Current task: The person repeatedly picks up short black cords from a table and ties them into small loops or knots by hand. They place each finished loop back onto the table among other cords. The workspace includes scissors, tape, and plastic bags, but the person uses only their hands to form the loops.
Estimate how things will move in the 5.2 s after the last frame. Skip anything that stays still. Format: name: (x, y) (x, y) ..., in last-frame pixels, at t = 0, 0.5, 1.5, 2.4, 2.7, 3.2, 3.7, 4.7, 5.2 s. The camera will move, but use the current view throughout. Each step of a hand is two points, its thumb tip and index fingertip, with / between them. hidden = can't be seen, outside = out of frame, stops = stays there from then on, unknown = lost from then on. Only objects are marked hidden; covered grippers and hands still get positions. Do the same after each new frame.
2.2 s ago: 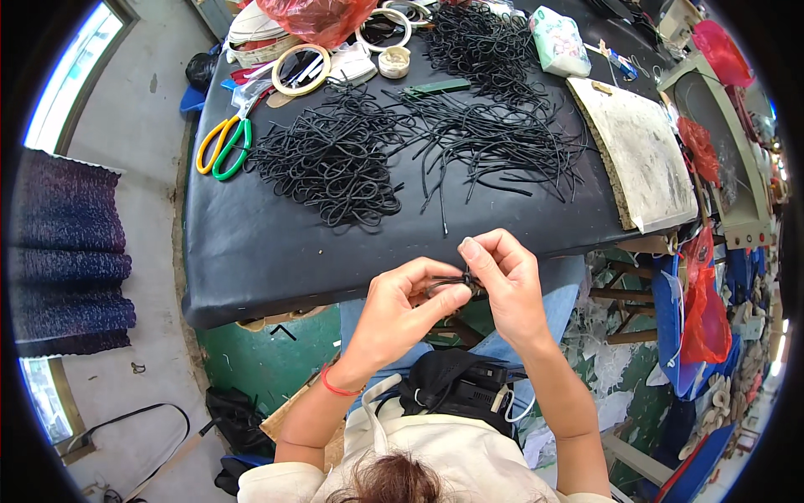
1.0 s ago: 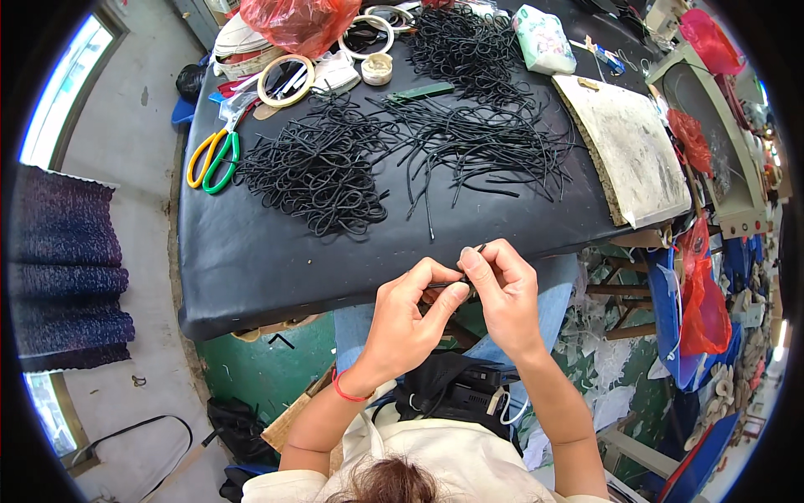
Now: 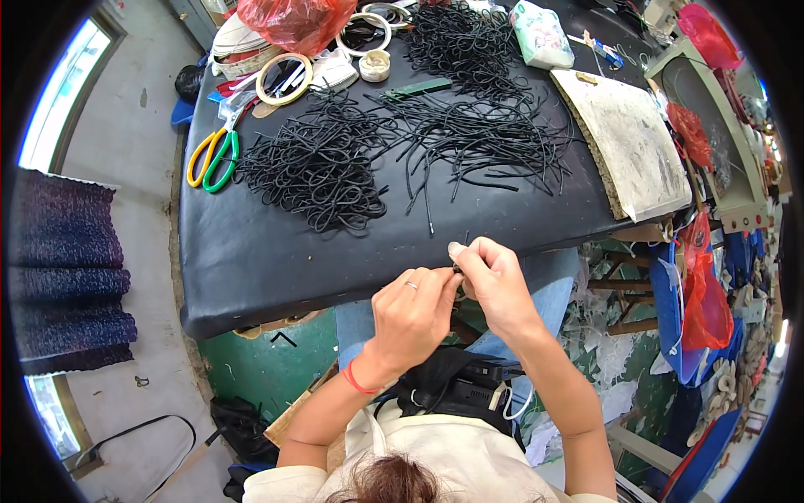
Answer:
short black cord: (457, 268) (436, 246) (450, 251) (453, 251) (459, 257) (468, 259) (461, 264) (451, 245) (456, 241)
left hand: (453, 276)/(447, 275) (437, 248)/(448, 240) (441, 255)/(445, 250) (445, 255)/(450, 255) (452, 259)/(457, 250) (444, 260)/(462, 254) (441, 260)/(451, 252) (407, 241)/(405, 218) (440, 255)/(442, 243)
right hand: (454, 245)/(463, 271) (475, 232)/(477, 228) (467, 254)/(462, 250) (480, 243)/(464, 248) (470, 247)/(467, 253) (490, 236)/(475, 251) (498, 239)/(469, 256) (480, 244)/(477, 237) (480, 247)/(482, 240)

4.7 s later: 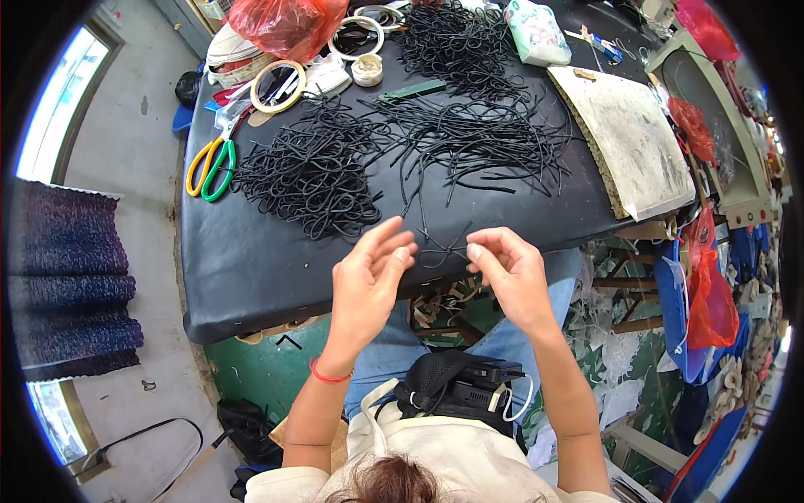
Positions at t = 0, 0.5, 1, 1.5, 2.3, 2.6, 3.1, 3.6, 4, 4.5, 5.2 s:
short black cord: (447, 250) (452, 246) (459, 247) (455, 244) (451, 229) hidden hidden hidden hidden hidden hidden
left hand: (403, 248)/(401, 223) (436, 260)/(438, 249) (451, 253)/(454, 240) (441, 259)/(442, 238) (443, 241)/(440, 226) (367, 185)/(365, 157) (458, 246)/(463, 223) (438, 248)/(441, 226) (447, 255)/(450, 232) (448, 253)/(450, 230) (406, 238)/(434, 249)
right hand: (476, 248)/(474, 241) (477, 252)/(479, 244) (466, 255)/(477, 251) (478, 251)/(489, 237) (495, 237)/(498, 235) (509, 181)/(508, 175) (509, 181)/(509, 172) (515, 187)/(514, 186) (513, 195)/(509, 189) (527, 185)/(526, 178) (469, 247)/(469, 241)

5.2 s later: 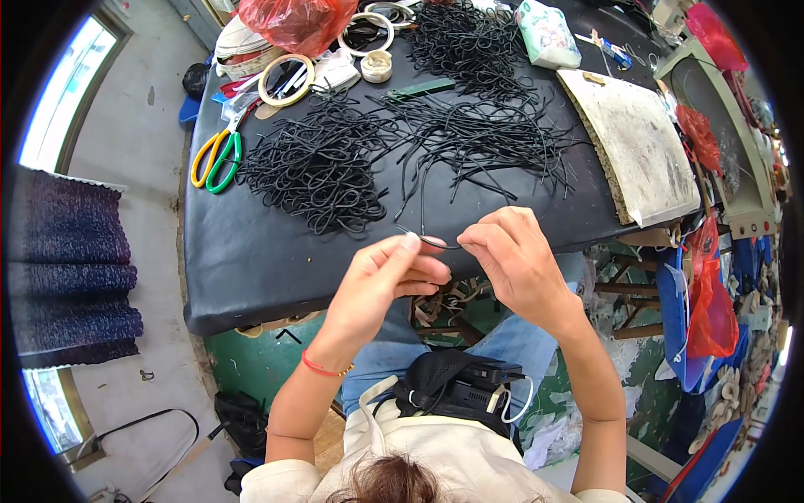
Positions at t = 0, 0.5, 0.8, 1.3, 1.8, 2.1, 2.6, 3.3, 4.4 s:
short black cord: (446, 246) (449, 258) (419, 220) (399, 244) (431, 238) (454, 259) (454, 244) (458, 288) (467, 285)
left hand: (412, 235)/(439, 248) (431, 289)/(438, 281) (422, 238)/(434, 234) (391, 225)/(400, 225) (429, 247)/(438, 253) (441, 269)/(454, 255) (439, 254)/(445, 243) (452, 287)/(454, 273) (464, 305)/(464, 300)
right hand: (474, 246)/(474, 241) (478, 230)/(481, 222) (451, 237)/(446, 224) (464, 246)/(459, 234) (473, 255)/(469, 239) (484, 233)/(482, 227) (461, 277)/(450, 266) (457, 265)/(460, 262) (472, 238)/(486, 269)

